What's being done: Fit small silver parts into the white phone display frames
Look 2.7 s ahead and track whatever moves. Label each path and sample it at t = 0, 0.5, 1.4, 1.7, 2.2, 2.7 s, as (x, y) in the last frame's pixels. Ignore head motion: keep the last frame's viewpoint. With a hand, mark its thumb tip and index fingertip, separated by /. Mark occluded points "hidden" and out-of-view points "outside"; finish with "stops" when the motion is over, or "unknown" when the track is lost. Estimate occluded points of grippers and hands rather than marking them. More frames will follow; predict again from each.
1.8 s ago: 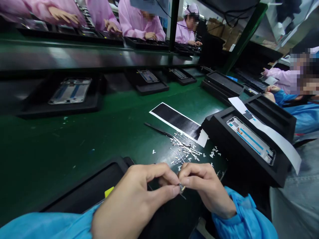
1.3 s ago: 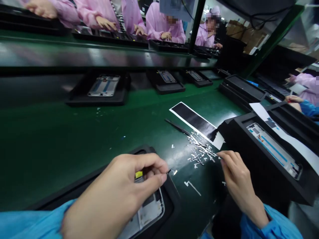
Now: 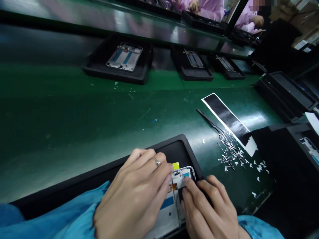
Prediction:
left hand: (172, 175)/(170, 184) (177, 178)/(175, 185) (170, 176)/(175, 182) (166, 172)/(175, 178) (162, 180)/(173, 181) (161, 172)/(165, 186)
right hand: (193, 200)/(183, 196) (185, 200)/(178, 198) (191, 203)/(178, 195) (189, 197)/(179, 193) (190, 204)/(177, 194) (182, 198)/(174, 193)

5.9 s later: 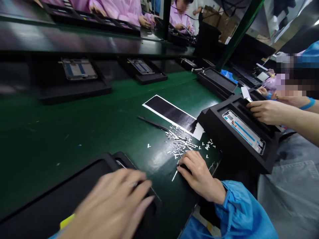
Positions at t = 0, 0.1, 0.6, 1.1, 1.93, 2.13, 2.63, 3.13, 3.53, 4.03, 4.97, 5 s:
small silver part: (178, 165) (177, 166) (183, 168) (186, 175) (119, 182) (64, 194) (0, 237) hidden hidden hidden hidden hidden
left hand: (145, 192)/(147, 183) (167, 177)/(168, 176) (179, 165)/(179, 177) (177, 174)/(180, 189) (120, 177)/(118, 194) (63, 201)/(67, 209) (2, 223)/(14, 238) outside outside outside outside outside
right hand: (179, 166)/(178, 169) (180, 165)/(179, 170) (186, 170)/(182, 173) (188, 173)/(185, 182) (187, 155)/(183, 160) (148, 179)/(138, 189) (80, 234)/outside unknown

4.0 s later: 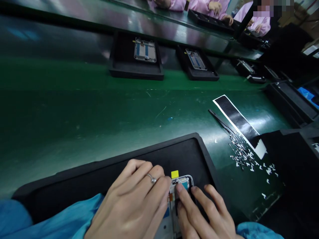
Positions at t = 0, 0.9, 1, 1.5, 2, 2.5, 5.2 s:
left hand: (164, 188)/(166, 198) (162, 180)/(169, 193) (163, 180)/(170, 192) (160, 178)/(166, 199) (158, 191)/(169, 190) (153, 182)/(159, 197) unknown
right hand: (189, 217)/(177, 212) (188, 213)/(179, 209) (187, 213)/(179, 208) (188, 210)/(180, 208) (188, 209)/(179, 206) (181, 207)/(176, 202) (265, 179)/(261, 173)

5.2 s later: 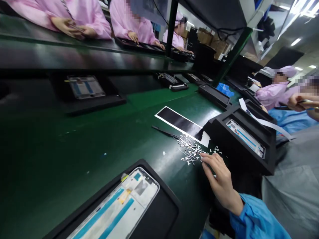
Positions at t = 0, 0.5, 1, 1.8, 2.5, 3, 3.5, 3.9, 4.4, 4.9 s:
small silver part: hidden hidden hidden (197, 166) (153, 190) (99, 219) (118, 203) hidden hidden hidden
right hand: (206, 165)/(201, 162) (196, 162)/(194, 169) (198, 160)/(196, 168) (199, 163)/(201, 171) (215, 159)/(217, 165) (174, 186)/(159, 185) (137, 214)/(136, 219) (135, 222)/(132, 225) stops

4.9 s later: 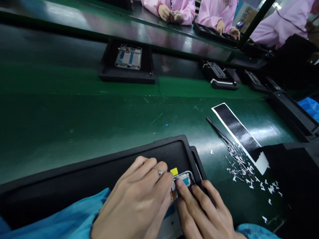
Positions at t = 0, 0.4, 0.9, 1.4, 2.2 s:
left hand: (165, 179)/(172, 192) (164, 178)/(172, 189) (161, 185)/(175, 180) (153, 198)/(171, 190) (157, 181)/(163, 193)
right hand: (190, 212)/(178, 206) (186, 208)/(177, 204) (187, 207)/(178, 207) (183, 206)/(176, 206) (179, 207)/(173, 206)

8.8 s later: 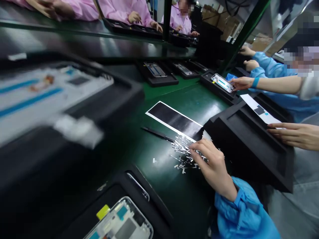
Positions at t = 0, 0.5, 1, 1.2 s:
right hand: (194, 150)/(188, 154) (193, 178)/(190, 184) (197, 163)/(196, 171) (199, 165)/(198, 172)

